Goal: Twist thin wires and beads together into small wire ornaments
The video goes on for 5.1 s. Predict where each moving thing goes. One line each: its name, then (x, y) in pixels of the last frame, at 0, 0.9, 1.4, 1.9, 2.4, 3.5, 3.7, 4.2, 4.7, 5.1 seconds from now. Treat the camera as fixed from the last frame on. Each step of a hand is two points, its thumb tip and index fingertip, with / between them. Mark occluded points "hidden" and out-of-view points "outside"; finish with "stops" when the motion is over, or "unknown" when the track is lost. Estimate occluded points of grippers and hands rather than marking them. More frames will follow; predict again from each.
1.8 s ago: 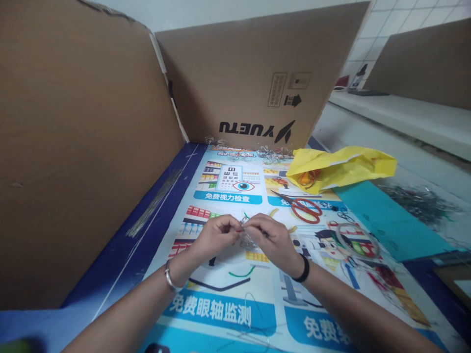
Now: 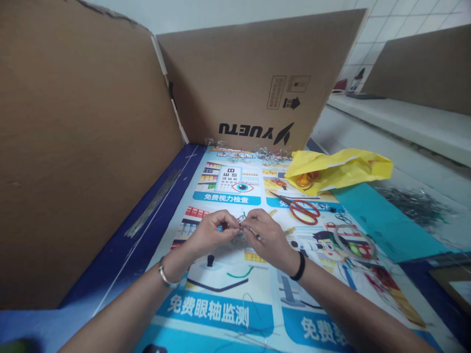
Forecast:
left hand: (239, 231)/(235, 230) (238, 228)/(240, 233) (237, 228)/(240, 233) (237, 229)/(239, 233) (236, 229)/(239, 235) (236, 229)/(240, 234) (236, 230)/(240, 233) (232, 222)/(235, 225) (228, 220)/(227, 223) (233, 230)/(232, 238)
right hand: (247, 229)/(239, 227) (245, 229)/(243, 232) (250, 230)/(247, 233) (249, 229)/(241, 228) (247, 229)/(242, 229) (251, 230)/(246, 233) (251, 230)/(248, 231) (252, 229)/(248, 233) (254, 230)/(250, 232) (256, 225)/(252, 227)

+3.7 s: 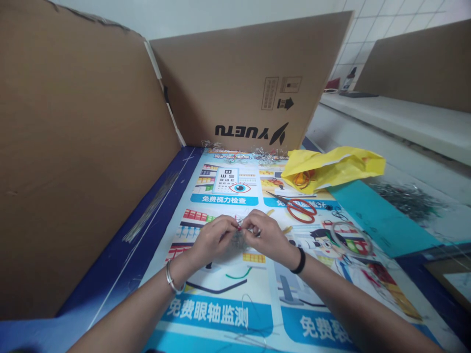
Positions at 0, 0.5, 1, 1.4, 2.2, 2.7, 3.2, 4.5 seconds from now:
left hand: (233, 231)/(237, 234) (229, 223)/(232, 227) (225, 221)/(224, 224) (230, 231)/(229, 240) (234, 224)/(233, 230) (234, 225)/(233, 230) (235, 224)/(235, 229) (230, 224)/(230, 231)
right hand: (248, 230)/(245, 232) (249, 230)/(245, 233) (251, 231)/(247, 233) (252, 225)/(249, 228) (248, 229)/(246, 231) (247, 228)/(242, 223) (248, 223)/(246, 227) (245, 217)/(244, 221)

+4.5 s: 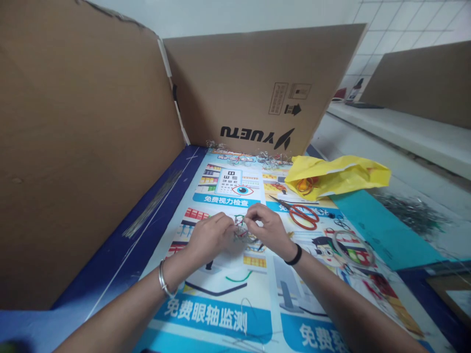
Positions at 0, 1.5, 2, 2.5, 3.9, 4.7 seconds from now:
tangled silver wire ornament with colored strands: (241, 229) (240, 236) (238, 239) stops
left hand: (233, 226)/(233, 233) (234, 230)/(230, 233) (236, 228)/(233, 236) (234, 225)/(233, 227) (234, 234)/(233, 236) (234, 236)/(233, 239)
right hand: (249, 220)/(248, 223) (245, 223)/(246, 225) (244, 226)/(243, 229) (244, 226)/(241, 229) (239, 229)/(233, 227) (238, 229)/(235, 231)

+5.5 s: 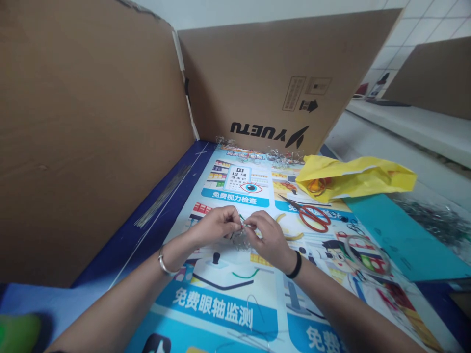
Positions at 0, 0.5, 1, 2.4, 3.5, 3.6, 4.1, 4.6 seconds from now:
tangled silver wire ornament with colored strands: (241, 236) (241, 236) (240, 235) (241, 230) (249, 233) (247, 232) (240, 228) (241, 226)
short green wire: (246, 276) (246, 276) (246, 276) (246, 276) (246, 276) (246, 276) (239, 276) (249, 259)
left hand: (241, 227)/(239, 228) (239, 228)/(238, 229) (240, 228)/(238, 227) (234, 216)/(238, 222) (243, 235)/(246, 229) (242, 232)/(243, 230) (236, 220)/(235, 224) (235, 223)/(235, 220)
right hand: (248, 226)/(244, 226) (249, 227)/(247, 231) (246, 234)/(243, 237) (252, 228)/(249, 230) (255, 218)/(252, 219) (258, 215)/(253, 213) (250, 278)/(252, 281) (251, 269)/(246, 271)

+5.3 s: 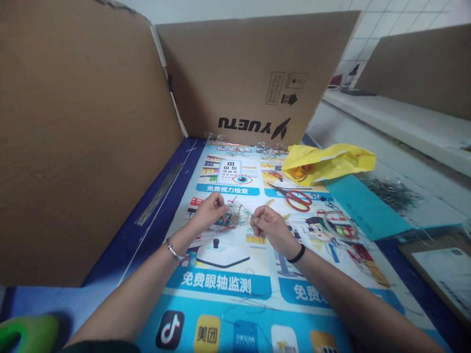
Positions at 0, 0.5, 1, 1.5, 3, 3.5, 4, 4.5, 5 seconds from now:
tangled silver wire ornament with colored strands: (234, 215) (237, 217) (236, 217) (240, 215) (242, 213) (240, 210) (239, 209) (241, 207) (244, 204)
short green wire: (254, 219) (251, 220) (249, 220) (254, 215) (253, 212) (255, 211) (255, 210) (255, 209) (260, 202)
left hand: (228, 207)/(223, 206) (230, 208)/(224, 210) (234, 211)/(229, 211) (233, 225)/(226, 218) (231, 227)/(232, 229) (225, 220)/(227, 222) (224, 214)/(223, 219) (220, 212)/(219, 218) (224, 216)/(224, 220)
right hand: (254, 220)/(255, 217) (254, 219)/(251, 218) (249, 224)/(247, 226) (251, 216)/(252, 220) (254, 217)/(254, 220) (255, 216)/(255, 219) (254, 216)/(255, 219) (256, 216)/(256, 219) (262, 210)/(262, 214)

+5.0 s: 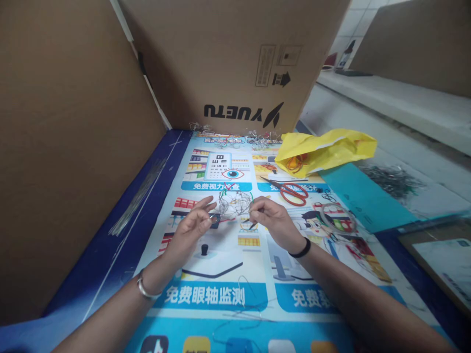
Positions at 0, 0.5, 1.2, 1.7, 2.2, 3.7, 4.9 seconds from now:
tangled silver wire ornament with colored strands: (233, 206) (228, 210) (227, 214) (225, 213) (216, 206) (222, 213) (230, 211)
short green wire: (251, 202) (248, 207) (245, 210) (244, 212) (244, 270) stops
left hand: (210, 221)/(210, 226) (207, 218)/(206, 227) (208, 223)/(203, 227) (207, 217)/(201, 219) (201, 210)/(196, 212) (211, 216)/(206, 218) (226, 232)/(238, 227)
right hand: (254, 213)/(254, 217) (250, 217)/(251, 223) (249, 219)/(249, 223) (248, 218)/(246, 219) (261, 268)/(260, 272) (246, 217)/(240, 217) (241, 221)/(240, 225)

